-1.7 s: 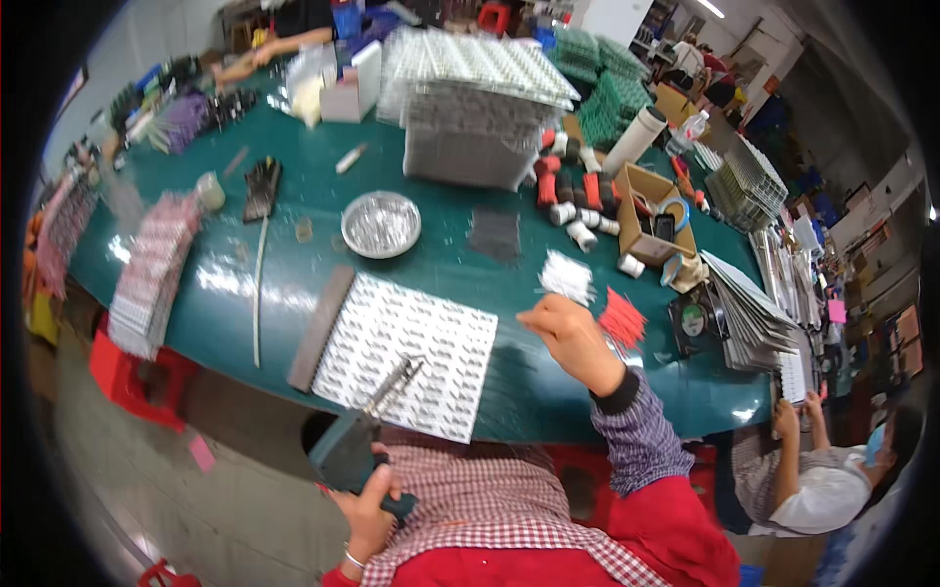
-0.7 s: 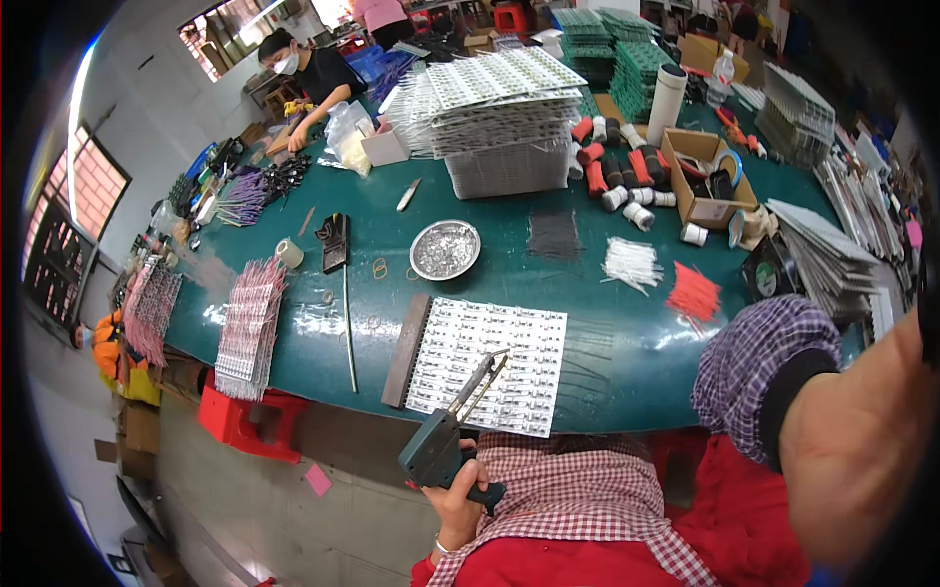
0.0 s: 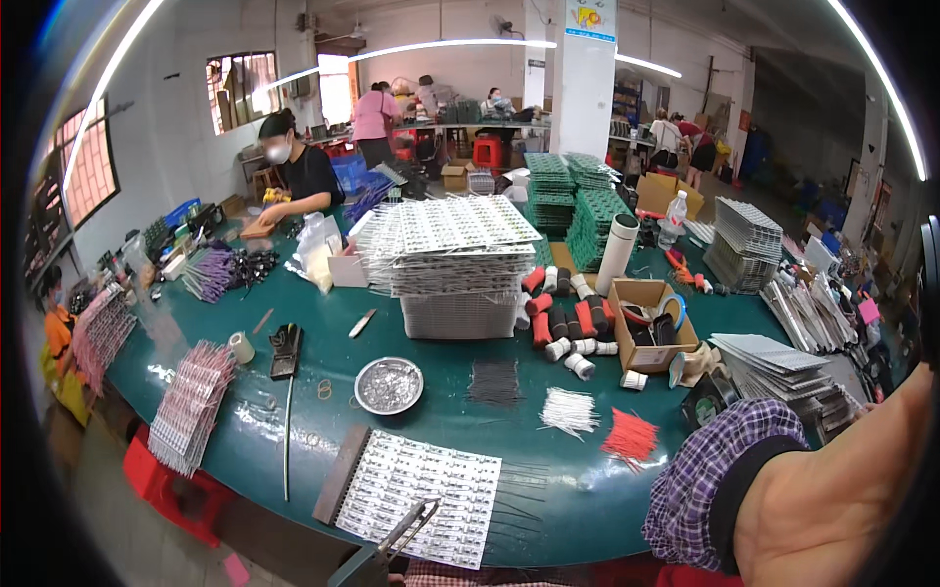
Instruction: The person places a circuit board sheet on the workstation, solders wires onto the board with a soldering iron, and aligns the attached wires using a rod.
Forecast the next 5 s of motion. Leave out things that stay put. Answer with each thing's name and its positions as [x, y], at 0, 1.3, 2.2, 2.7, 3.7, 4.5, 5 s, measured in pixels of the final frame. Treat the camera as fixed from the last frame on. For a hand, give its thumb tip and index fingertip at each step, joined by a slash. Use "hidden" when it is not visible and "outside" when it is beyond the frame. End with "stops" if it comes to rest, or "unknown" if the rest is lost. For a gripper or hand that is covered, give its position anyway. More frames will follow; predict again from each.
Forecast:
dark green soldering gun: [370, 562] [374, 545] [387, 535] [379, 534] [376, 531] [389, 522] [389, 518]
left hand: outside [398, 572]/[380, 543] [413, 561]/[394, 531] [405, 560]/[388, 532] [402, 557]/[385, 525] [415, 550]/[399, 517] [415, 548]/[399, 516]
right hand: [776, 538]/[815, 492] [571, 438]/[577, 421] [581, 427]/[576, 422] [584, 421]/[577, 417] [542, 451]/[544, 450] stops

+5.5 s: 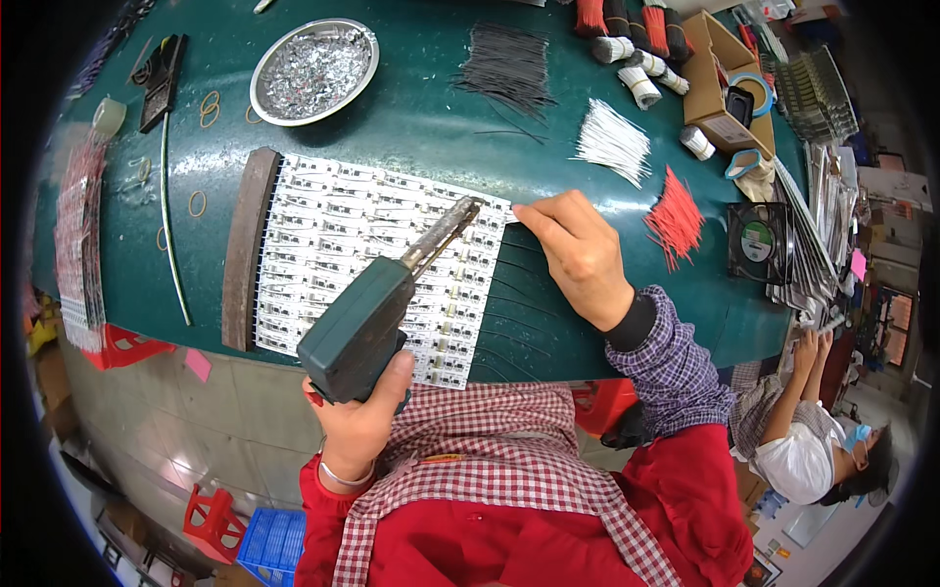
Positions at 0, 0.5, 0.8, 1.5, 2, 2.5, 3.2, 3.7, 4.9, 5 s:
dark green soldering gun: [367, 314] [419, 313] [418, 312] [395, 325] [400, 337] [408, 335] [374, 349] [273, 377] [399, 355] [400, 356]
small bunch of white wires: [513, 214] [509, 218] [507, 219] [507, 218] [504, 235] [504, 234] [502, 233] [543, 243] [500, 251] [500, 251]
left hand: [403, 357]/[386, 324] [440, 346]/[428, 331] [438, 349]/[427, 331] [426, 363]/[407, 342] [418, 374]/[406, 352] [424, 372]/[413, 348] [409, 384]/[395, 367] [327, 402]/[279, 350] [418, 390]/[405, 366] [419, 391]/[406, 367]
right hand: [543, 233]/[526, 210] [542, 240]/[525, 214] [535, 237]/[524, 214] [534, 238]/[526, 214] [531, 256]/[522, 231] [535, 255]/[521, 228] [530, 254]/[524, 232] [573, 266]/[561, 240] [528, 268]/[519, 247] [527, 269]/[519, 246]

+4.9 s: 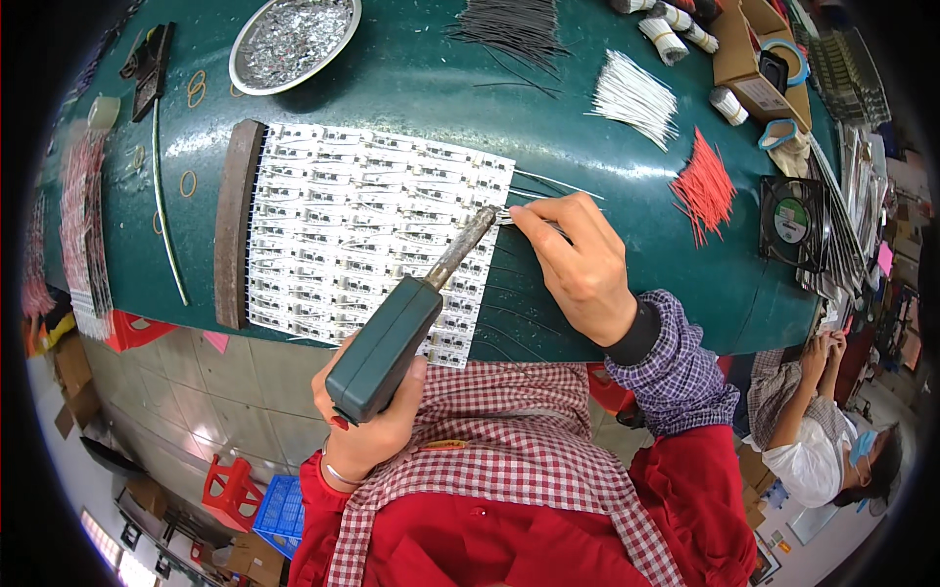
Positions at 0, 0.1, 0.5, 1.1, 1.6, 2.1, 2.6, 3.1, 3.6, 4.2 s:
dark green soldering gun: [395, 330] [396, 330] [382, 342] [401, 330] [388, 336] [379, 345] [394, 350] [386, 357] [383, 365] [396, 366]
small bunch of white wires: [507, 216] [507, 216] [509, 214] [506, 217] [506, 217] [511, 227] [501, 235] [500, 235] [501, 254] [497, 252]
left hand: [415, 368]/[402, 342] [416, 368]/[403, 342] [408, 374]/[392, 349] [419, 366]/[408, 341] [413, 367]/[399, 344] [409, 377]/[392, 355] [412, 382]/[401, 359] [410, 389]/[399, 367] [406, 396]/[394, 372] [412, 398]/[401, 377]
right hand: [539, 236]/[527, 212] [538, 237]/[528, 211] [537, 239]/[527, 211] [539, 239]/[527, 212] [536, 240]/[526, 215] [537, 249]/[531, 222] [530, 261]/[522, 232] [536, 257]/[517, 231] [530, 275]/[522, 251] [525, 274]/[515, 250]

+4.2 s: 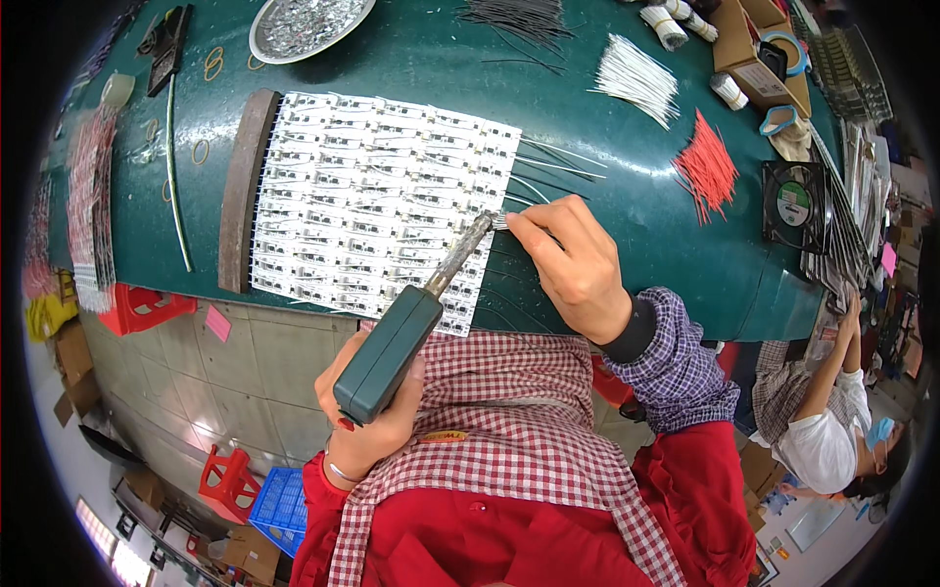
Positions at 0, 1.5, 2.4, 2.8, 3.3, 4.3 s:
dark green soldering gun: [398, 336] [378, 358] [393, 368] [383, 373] [388, 375] [381, 370]
small bunch of white wires: [502, 222] [500, 238] [492, 257] [492, 256] [495, 256] [500, 256]
left hand: [413, 370]/[403, 348] [403, 386]/[390, 365] [409, 399]/[400, 381] [405, 402]/[394, 383] [409, 404]/[397, 382] [407, 395]/[395, 378]
right hand: [530, 245]/[521, 218] [527, 262]/[517, 237] [523, 276]/[510, 256] [521, 275]/[508, 255] [524, 275]/[514, 254] [523, 267]/[517, 256]

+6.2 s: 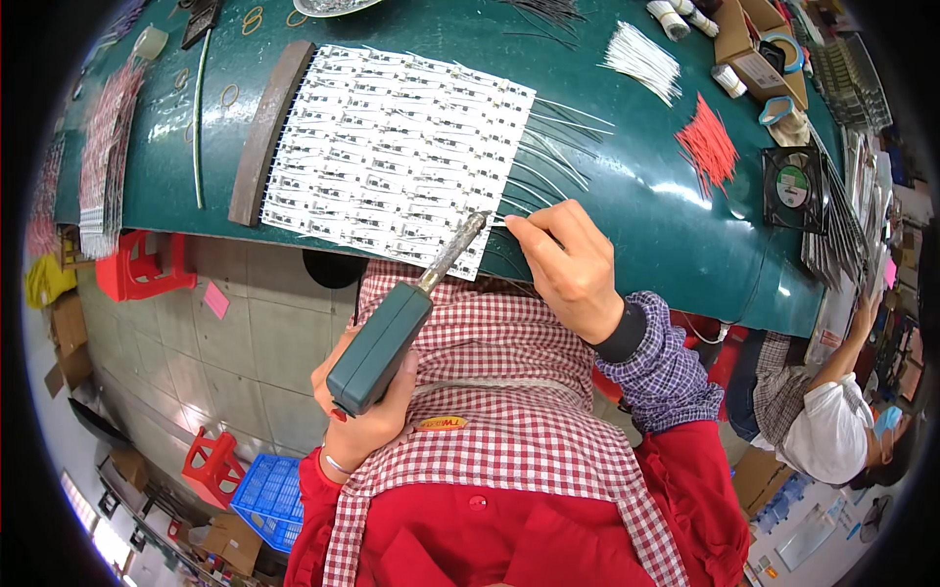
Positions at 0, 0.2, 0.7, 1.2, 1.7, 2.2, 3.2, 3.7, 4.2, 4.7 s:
dark green soldering gun: [389, 330] [395, 329] [390, 331] [377, 343] [389, 347] [397, 343] [383, 359] [392, 357] [372, 367] [371, 377]
small bunch of white wires: [501, 222] [502, 222] [502, 223] [502, 233] [495, 236] [494, 236] [495, 253] [493, 252] [493, 252] [491, 270]
left hand: [406, 361]/[395, 338] [408, 362]/[400, 339] [408, 363]/[399, 342] [400, 374]/[388, 350] [404, 377]/[395, 353] [410, 377]/[403, 358] [399, 390]/[391, 368] [404, 390]/[398, 376] [394, 397]/[384, 375] [394, 402]/[382, 382]
right hand: [529, 237]/[520, 221] [530, 239]/[520, 222] [530, 242]/[519, 222] [531, 248]/[523, 233] [521, 247]/[511, 237] [521, 247]/[508, 238] [525, 267]/[513, 258] [524, 267]/[511, 256] [520, 266]/[510, 255] [511, 277]/[511, 274]

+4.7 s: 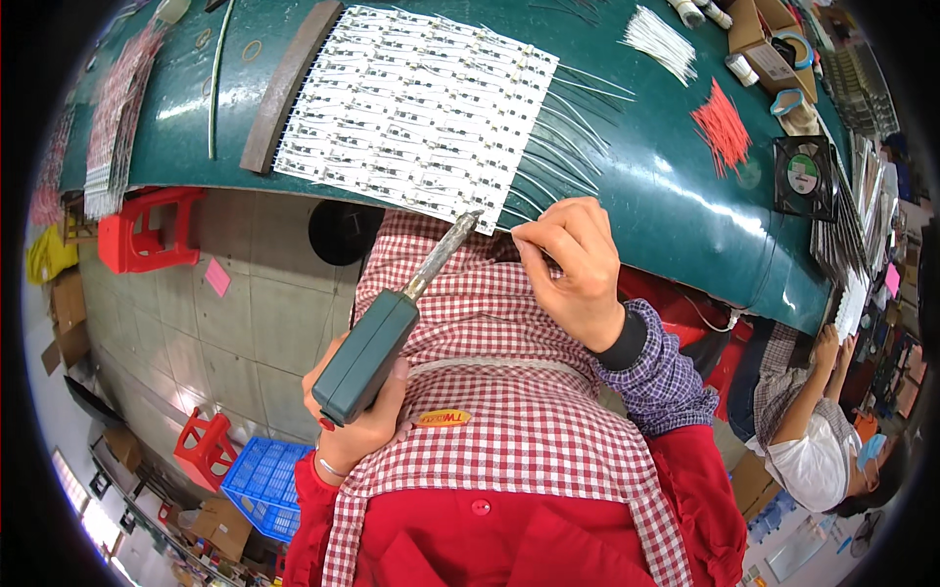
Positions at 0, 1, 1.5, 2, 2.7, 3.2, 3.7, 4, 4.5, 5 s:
dark green soldering gun: [374, 339] [387, 339] [385, 334] [390, 336] [240, 363] [282, 233] [329, 188] [358, 165] [372, 170] [360, 188]
small bunch of white wires: [508, 229] [508, 230] [507, 230] [507, 230] [565, 160] stops
small bunch of red wires: hidden hidden hidden hidden hidden hidden [715, 120] [710, 115] [721, 116] [723, 102]
left hand: [397, 368]/[386, 345] [403, 370]/[396, 352] [403, 367]/[398, 351] [404, 366]/[398, 350] [276, 366]/[250, 335] [336, 281]/[300, 212] [378, 236]/[342, 179] [397, 214]/[374, 172] [413, 219]/[390, 175] [399, 238]/[370, 184]
right hand: [527, 240]/[529, 234] [528, 240]/[528, 239] [528, 240]/[527, 239] [526, 240]/[527, 238] [526, 239]/[528, 236] [528, 247]/[533, 239] [726, 121]/[730, 111] [720, 119]/[716, 113] [729, 118]/[729, 117] [735, 124]/[729, 114]

